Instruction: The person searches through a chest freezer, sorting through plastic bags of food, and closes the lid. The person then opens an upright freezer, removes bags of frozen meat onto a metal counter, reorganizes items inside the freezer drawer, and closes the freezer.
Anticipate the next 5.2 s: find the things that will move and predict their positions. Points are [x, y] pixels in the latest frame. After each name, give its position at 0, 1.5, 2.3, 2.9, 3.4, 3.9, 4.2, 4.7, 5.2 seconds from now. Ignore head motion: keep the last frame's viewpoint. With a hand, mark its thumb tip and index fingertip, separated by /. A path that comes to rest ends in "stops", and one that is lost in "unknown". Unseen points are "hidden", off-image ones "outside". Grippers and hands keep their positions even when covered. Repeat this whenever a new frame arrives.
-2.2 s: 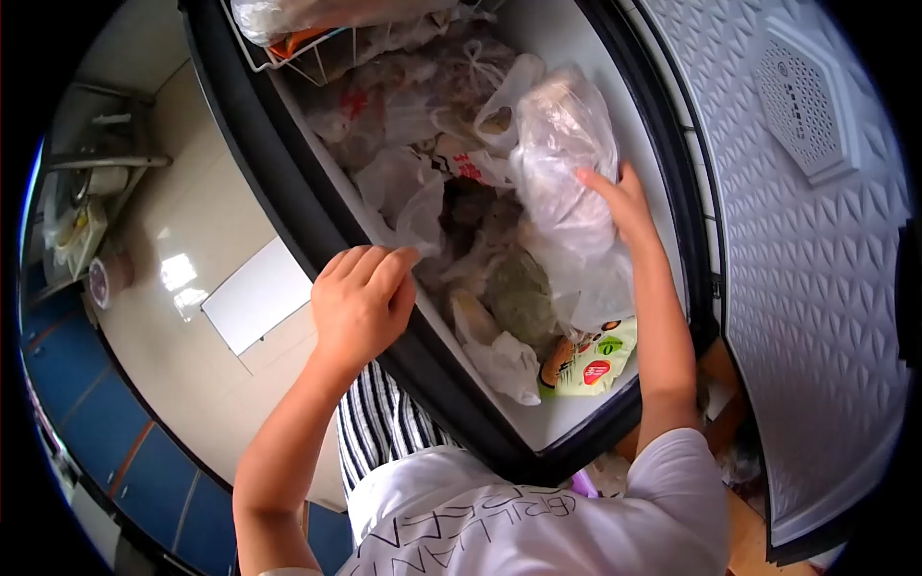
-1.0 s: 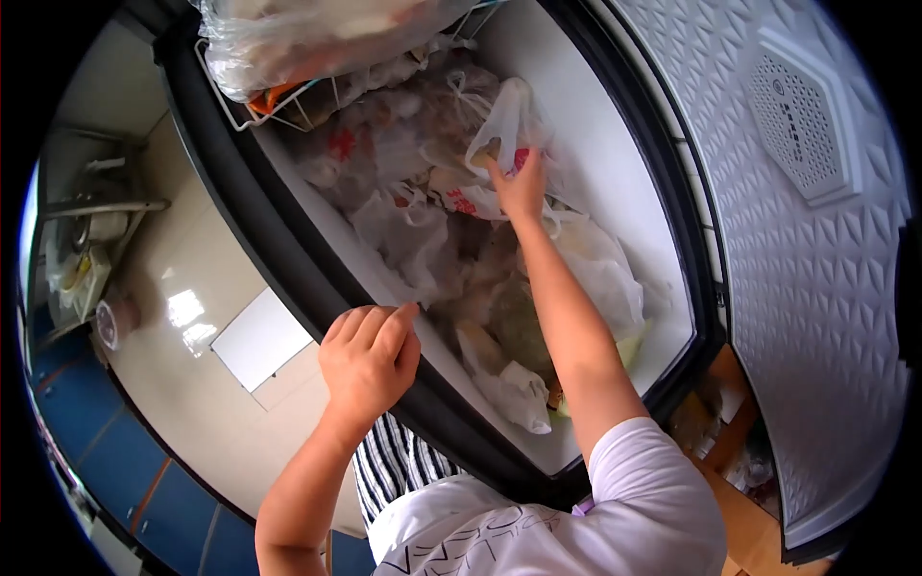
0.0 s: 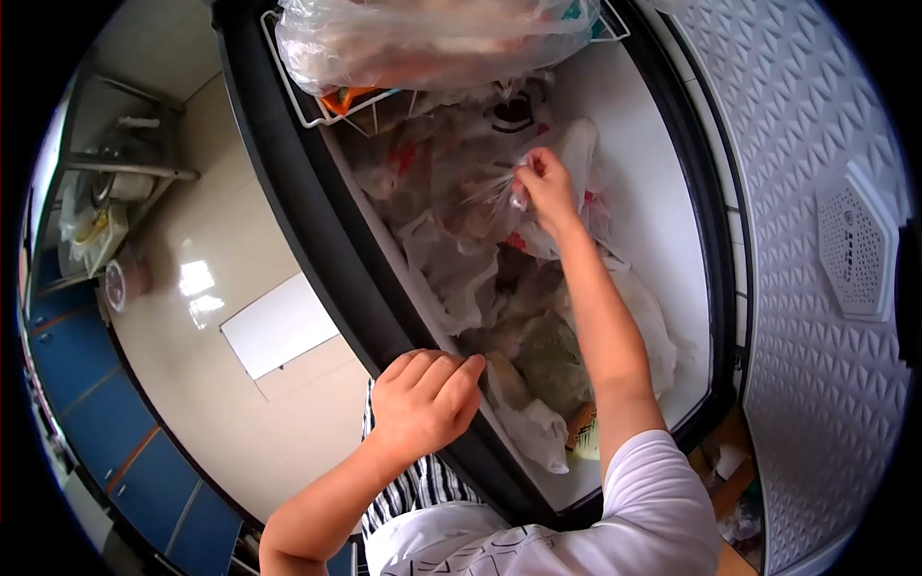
white bag with red print holding round food: [555, 216] [566, 196] [610, 263] [610, 263] [576, 231] [595, 235] [594, 228] [571, 214] [571, 214]
knotted clear bag of brownish food: [483, 204] [447, 234] [447, 234] [447, 234] [447, 234] [447, 234] [447, 234] [447, 234] hidden
small white handled bag: hidden hidden [550, 335] [507, 312] [521, 313] stops
small knotted bag of greens: hidden hidden hidden hidden hidden hidden [497, 259] [511, 253] [451, 208]
right hand: [516, 169]/[518, 165] [489, 186]/[498, 174] [556, 329]/[568, 329] [499, 324]/[502, 315] [563, 214]/[566, 210] [482, 202]/[489, 197] [508, 224]/[515, 219] [514, 270]/[520, 267] [490, 194]/[493, 197]

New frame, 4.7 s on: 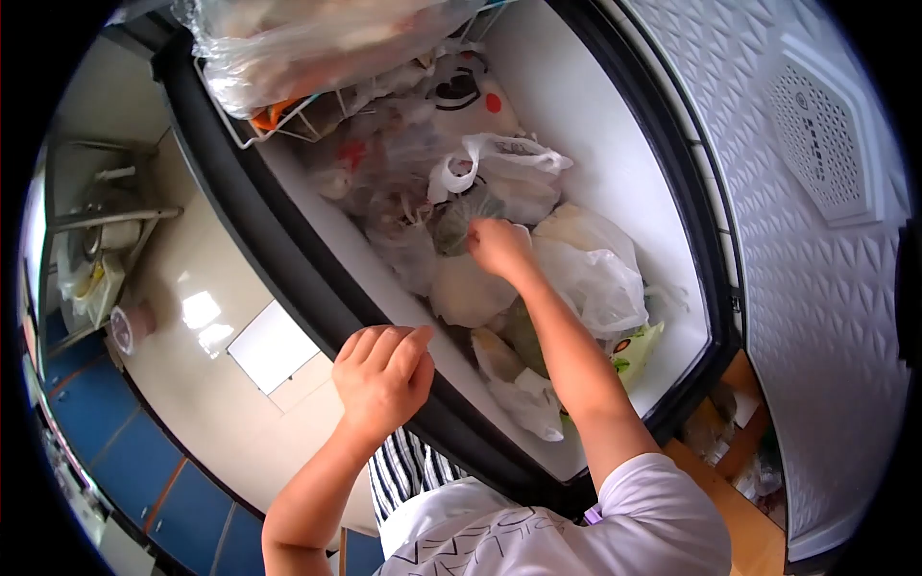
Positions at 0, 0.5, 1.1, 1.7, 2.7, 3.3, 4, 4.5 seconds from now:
translucent bag of pale food: [591, 266] [591, 266] [591, 266] [591, 266] [591, 266] [582, 265] [553, 297] [481, 295]
white bag with red print holding round food: [504, 173] [504, 173] [492, 175] [505, 200] [510, 202] [487, 169] [478, 167] [481, 175]
small knotted bag of greens: [464, 223] [386, 190] [391, 144] stops
left hand: [410, 345]/[426, 333] [412, 347]/[422, 333] [411, 343]/[427, 332] [412, 344]/[429, 334] [471, 206]/[483, 140] [467, 108]/[455, 119] [439, 102]/[438, 120] [446, 109]/[443, 127]
right hand: [473, 240]/[479, 236] [420, 169]/[425, 171] [533, 178]/[538, 158] [559, 291]/[570, 293] [535, 283]/[529, 268] [581, 303]/[580, 255] [597, 361]/[582, 351] [456, 347]/[446, 319]

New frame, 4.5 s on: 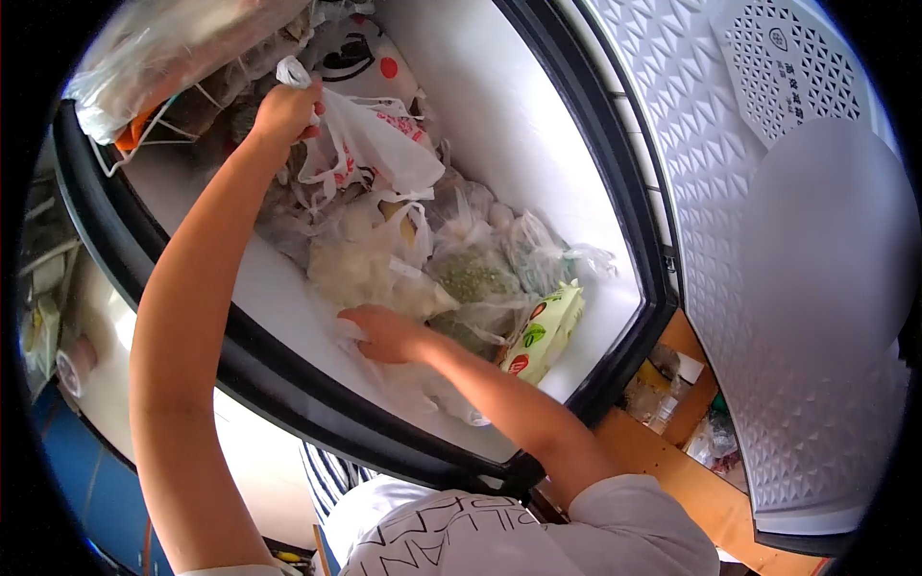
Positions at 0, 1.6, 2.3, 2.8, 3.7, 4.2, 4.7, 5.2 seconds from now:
translucent bag of pale food: [372, 285] [420, 327] stops
white bag with red print holding round food: [372, 147] [393, 155] stops
light green food package: [543, 334] [520, 385] [352, 375] [339, 363] [329, 352] [327, 340] [334, 338] [335, 343]
clear bag of dark green vegetables: [545, 253] [560, 271] [580, 293] [609, 331] [468, 169] [391, 80] [385, 74] [385, 74]
left hand: [320, 82]/[318, 101] [497, 418]/[489, 380] [356, 414]/[316, 388] [354, 411]/[312, 392] [357, 407]/[316, 392] [362, 404]/[332, 391] [362, 404]/[328, 390] [361, 402]/[320, 386]
right hand: [361, 341]/[346, 311] [556, 274]/[575, 263] [604, 304]/[602, 290] [634, 323]/[626, 293] [501, 153]/[507, 135] [399, 136]/[402, 94] [476, 270]/[490, 253] [481, 305]/[511, 280]

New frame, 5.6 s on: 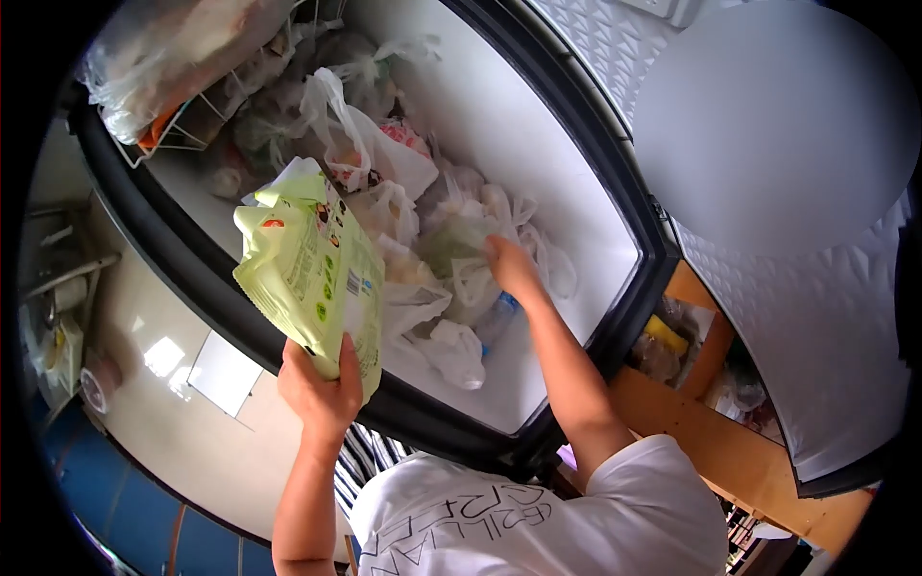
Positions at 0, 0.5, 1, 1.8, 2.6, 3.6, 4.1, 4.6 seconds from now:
clear bag of green peas: [458, 248] [366, 168] [334, 140] stops
translucent bag of pink meat pieces: [461, 190] [456, 206] [451, 221] [482, 234] [555, 248] [461, 179] [438, 167] [438, 167]
right hand: [489, 255]/[489, 240] [386, 156]/[380, 152] [443, 177]/[453, 160] [494, 250]/[497, 247] [623, 244]/[565, 186] [483, 176]/[477, 161] [455, 251]/[450, 227] [442, 259]/[451, 247]

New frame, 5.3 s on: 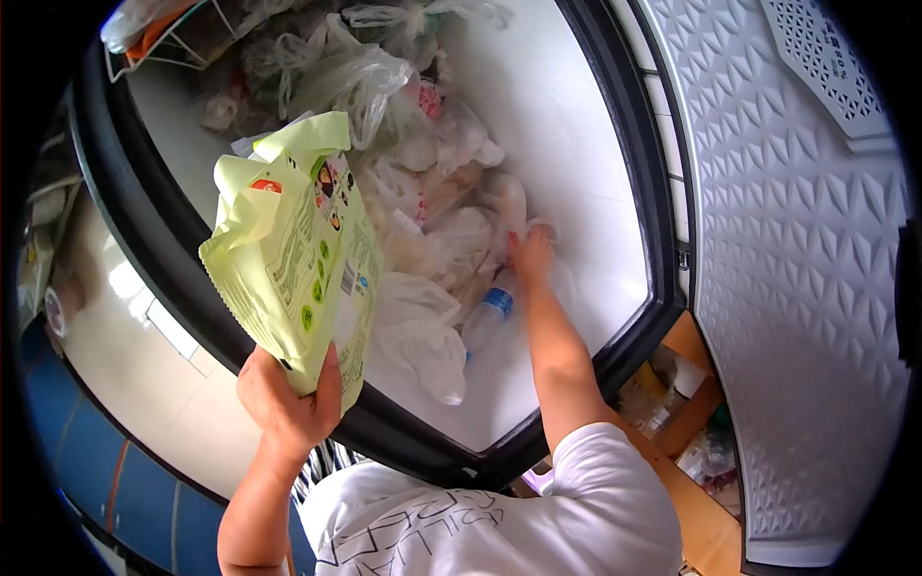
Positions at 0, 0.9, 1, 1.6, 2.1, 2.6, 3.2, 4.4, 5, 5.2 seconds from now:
light green food package: [294, 256] [299, 267] [298, 263] [556, 343] [515, 332] [484, 322] [461, 307] stops
small white bag with red lettering: [511, 216] [520, 219] [508, 222] [534, 263] stops
large clear bag of frozen meat: [144, 17] [144, 17] [144, 17] [144, 17] [144, 17] [144, 17] [144, 17] hidden [423, 195] [446, 199]
left hand: [322, 348]/[290, 325] [320, 346]/[282, 314] [322, 347]/[281, 315] [515, 423]/[543, 389] [440, 464]/[459, 452] [418, 457]/[436, 453] [348, 440]/[364, 433] unknown
right hand: [516, 236]/[530, 229] [538, 251]/[541, 239] [527, 251]/[536, 236] [563, 358]/[592, 324] [543, 333]/[561, 320] [487, 357]/[495, 338] outside unknown

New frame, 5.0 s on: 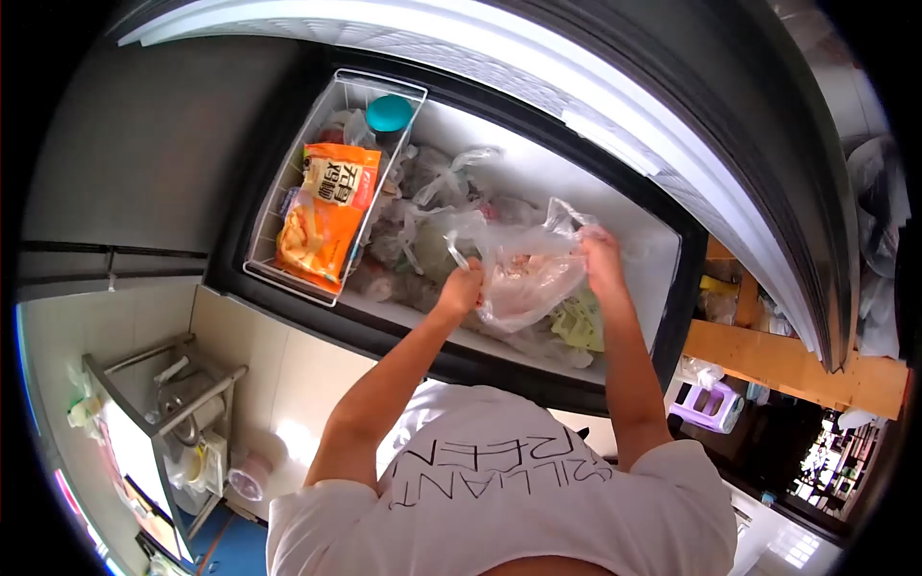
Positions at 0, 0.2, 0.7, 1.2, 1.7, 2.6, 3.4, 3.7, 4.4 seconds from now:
large clear bag of frozen meat: [526, 274] [534, 266] [547, 236] [548, 267] [555, 308] hidden hidden hidden hidden
chest freezer lid: [619, 115] [619, 115] [619, 115] [619, 115] [562, 94] [457, 224] hidden hidden hidden
gray upright freezer door: hidden hidden hidden hidden hidden [170, 339] [130, 233] [143, 196] [62, 364]
left hand: [480, 276]/[484, 276] [508, 269]/[510, 270] [525, 227]/[526, 226] [501, 245]/[503, 237] [486, 393]/[487, 383] [322, 491]/[323, 483] [167, 438]/[170, 433] [144, 428]/[147, 424] [112, 437]/[110, 431]
right hand: [584, 240]/[578, 230] [575, 224]/[571, 217] [593, 205]/[591, 197] [696, 331]/[692, 308] [785, 372]/[805, 360] [432, 420]/[435, 404] [99, 249]/[99, 246] [96, 195]/[101, 185] [82, 399]/[81, 397]

